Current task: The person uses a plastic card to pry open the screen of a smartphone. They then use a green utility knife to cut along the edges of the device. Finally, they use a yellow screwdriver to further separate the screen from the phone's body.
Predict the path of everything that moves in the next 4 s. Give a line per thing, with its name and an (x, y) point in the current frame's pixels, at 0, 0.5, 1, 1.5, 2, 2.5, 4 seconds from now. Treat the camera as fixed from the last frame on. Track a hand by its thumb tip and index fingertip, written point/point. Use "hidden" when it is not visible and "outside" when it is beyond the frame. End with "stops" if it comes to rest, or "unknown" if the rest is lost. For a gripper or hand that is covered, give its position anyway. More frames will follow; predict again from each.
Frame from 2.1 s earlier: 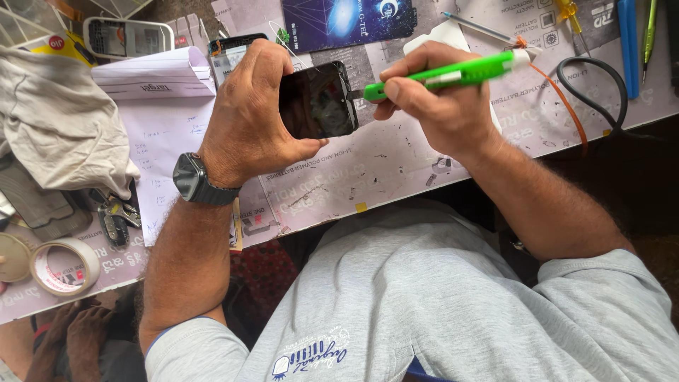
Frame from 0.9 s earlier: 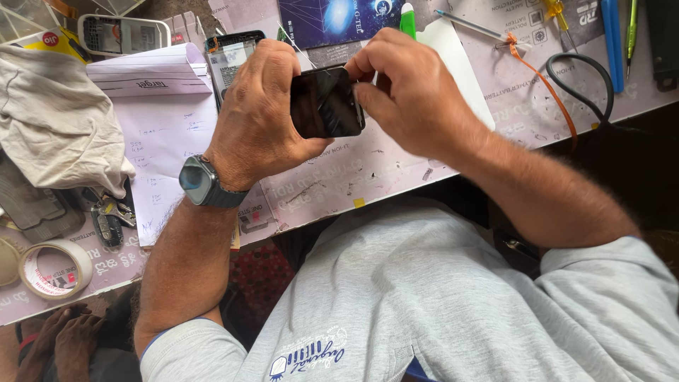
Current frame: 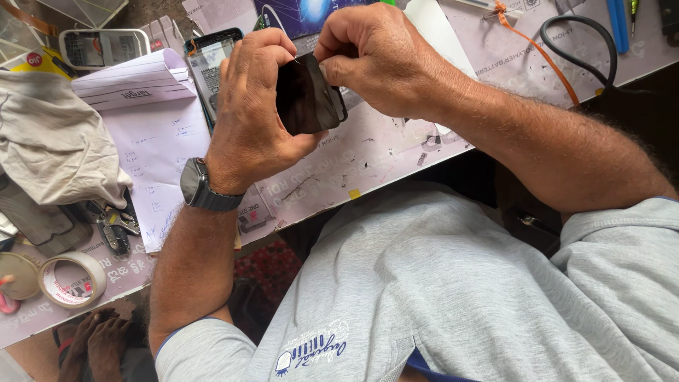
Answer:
black smartphone with cracked screen: (304, 95) (303, 90) (302, 100) (301, 105) (309, 108) (311, 108) (316, 116)
green utility knife: (394, 29) (397, 43) (442, 91) (413, 120) (426, 102) (425, 92) (418, 70)
left hand: (327, 126)/(293, 68) (324, 117)/(279, 67) (327, 127)/(279, 73) (328, 137)/(283, 72) (318, 133)/(294, 75) (318, 142)/(300, 76) (314, 137)/(308, 89)
right hand: (327, 67)/(327, 68) (400, 83)/(397, 28) (391, 109)/(385, 92) (370, 112)/(368, 93) (377, 105)/(371, 94) (368, 105)/(366, 96) (377, 100)/(368, 97)

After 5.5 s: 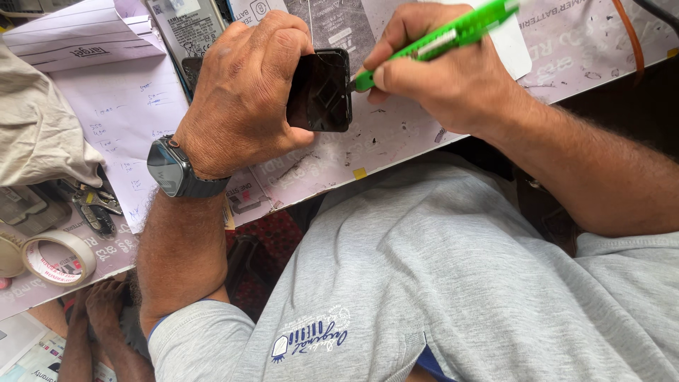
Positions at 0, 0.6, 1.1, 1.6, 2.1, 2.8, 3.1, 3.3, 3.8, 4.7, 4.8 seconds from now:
green utility knife: (435, 42) (437, 47) (440, 64) (437, 96) (439, 55) (445, 102) (449, 92) (448, 76) (441, 53) (443, 82) (441, 69)
right hand: (386, 72)/(378, 70) (381, 75)/(378, 72) (385, 79)/(380, 78) (385, 97)/(378, 91) (383, 77)/(385, 78) (389, 97)/(383, 95) (391, 93)/(386, 91) (389, 90)/(383, 89) (388, 73)/(391, 76) (383, 92)/(378, 92) (383, 86)/(380, 86)

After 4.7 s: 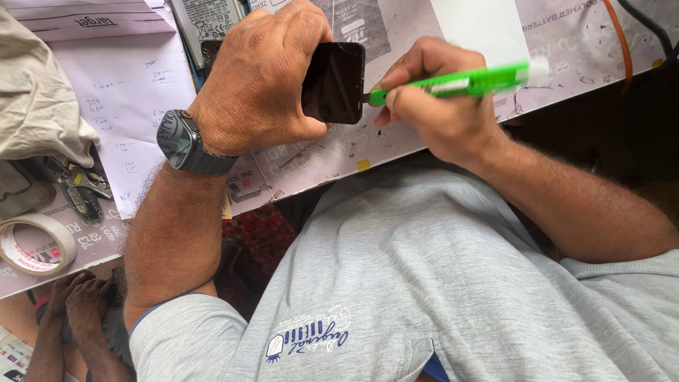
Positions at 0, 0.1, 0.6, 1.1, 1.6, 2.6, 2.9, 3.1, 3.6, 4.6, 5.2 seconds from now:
black smartphone with cracked screen: (327, 82) (326, 81) (325, 78) (329, 74) (327, 75) (328, 72) (327, 72) (336, 72) (318, 54) (320, 56) (327, 55)
green utility knife: (456, 84) (455, 72) (450, 94) (455, 53) (461, 72) (456, 51) (459, 53) (469, 56) (496, 48) (433, 12) (433, 12)
left hand: (325, 113)/(323, 43) (326, 111)/(322, 45) (324, 108)/(318, 42) (321, 103)/(321, 39) (326, 107)/(318, 44) (326, 101)/(321, 39) (327, 100)/(321, 36) (331, 101)/(329, 30) (326, 94)/(313, 10) (326, 93)/(308, 18) (330, 97)/(316, 15)
right hand: (397, 91)/(393, 90) (398, 86)/(395, 85) (395, 93)/(393, 94) (398, 70)/(403, 77) (402, 85)/(396, 85) (399, 71)/(412, 70) (401, 68)/(410, 74) (406, 74)/(410, 73) (452, 54)/(461, 45) outside (484, 12)/outside

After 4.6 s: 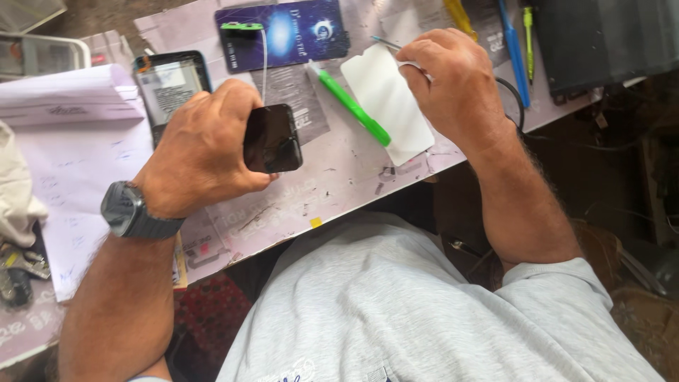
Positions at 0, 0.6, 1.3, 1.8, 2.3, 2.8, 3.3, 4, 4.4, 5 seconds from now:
black smartphone with cracked screen: (266, 140) (271, 140) (255, 134) (173, 114) (213, 127) (255, 146) (247, 145) (252, 147) (265, 148) (265, 151)
purple galaxy-print plastic card: (282, 34) (282, 34) (282, 34) (282, 34) (282, 34) (268, 41) (297, 80) (348, 152) (361, 160) (351, 158)
left hand: (272, 169)/(257, 114) (275, 171)/(263, 112) (269, 170)/(247, 104) (207, 156)/(167, 107) (247, 172)/(204, 95) (271, 181)/(248, 117) (268, 188)/(240, 113) (271, 183)/(249, 112) (272, 167)/(254, 122) (270, 164)/(259, 121)
right hand: (402, 68)/(403, 59) (380, 110)/(403, 52) (367, 89)/(377, 47) (287, 75)/(294, 41) (287, 79)/(281, 39) (284, 67)/(287, 26) unknown

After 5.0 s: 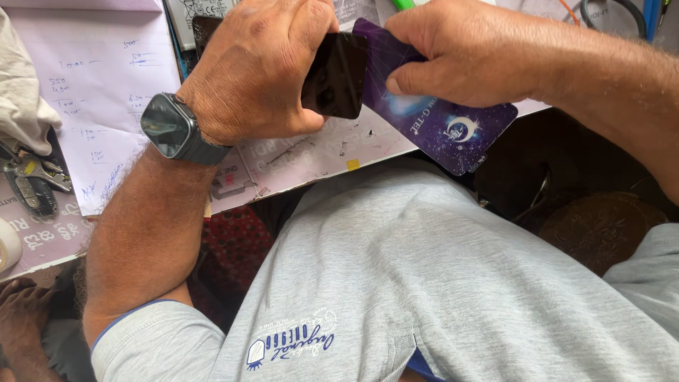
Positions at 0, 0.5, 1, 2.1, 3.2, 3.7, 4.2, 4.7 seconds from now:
purple galaxy-print plastic card: (430, 98) (431, 94) (427, 94) (424, 102) (418, 107) (409, 123) (403, 124) (401, 116)
left hand: (331, 93)/(329, 30) (330, 102)/(341, 27) (335, 106)/(342, 28) (333, 108)/(343, 33) (339, 106)/(347, 34) (331, 106)/(339, 38) (337, 103)/(343, 43) unknown
right hand: (395, 85)/(396, 78) (390, 76)/(388, 81) (386, 78)/(374, 78) (385, 82)/(375, 71) (383, 86)/(377, 82) (383, 94)/(377, 96) (379, 95)/(376, 94) (375, 89)/(364, 85)

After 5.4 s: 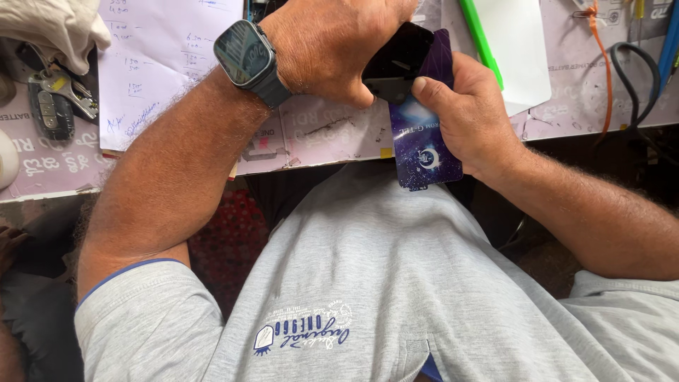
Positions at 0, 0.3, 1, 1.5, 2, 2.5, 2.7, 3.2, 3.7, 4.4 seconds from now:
black smartphone with cracked screen: (395, 59) (397, 51) outside outside outside outside outside outside outside outside
purple galaxy-print plastic card: (424, 115) (440, 106) (513, 50) (519, 43) (545, 37) (522, 36) (519, 36) (517, 29) outside outside
left hand: (369, 83)/(401, 18) (374, 84)/(397, 11) (393, 41)/outside (393, 39)/outside (412, 45)/outside (405, 38)/outside (404, 34)/outside (401, 30)/outside (429, 21)/outside outside
right hand: (416, 79)/(408, 73) (425, 80)/(416, 64) (494, 30)/outside (507, 15)/outside (526, 3)/outside outside outside outside (516, 110)/(523, 22) outside

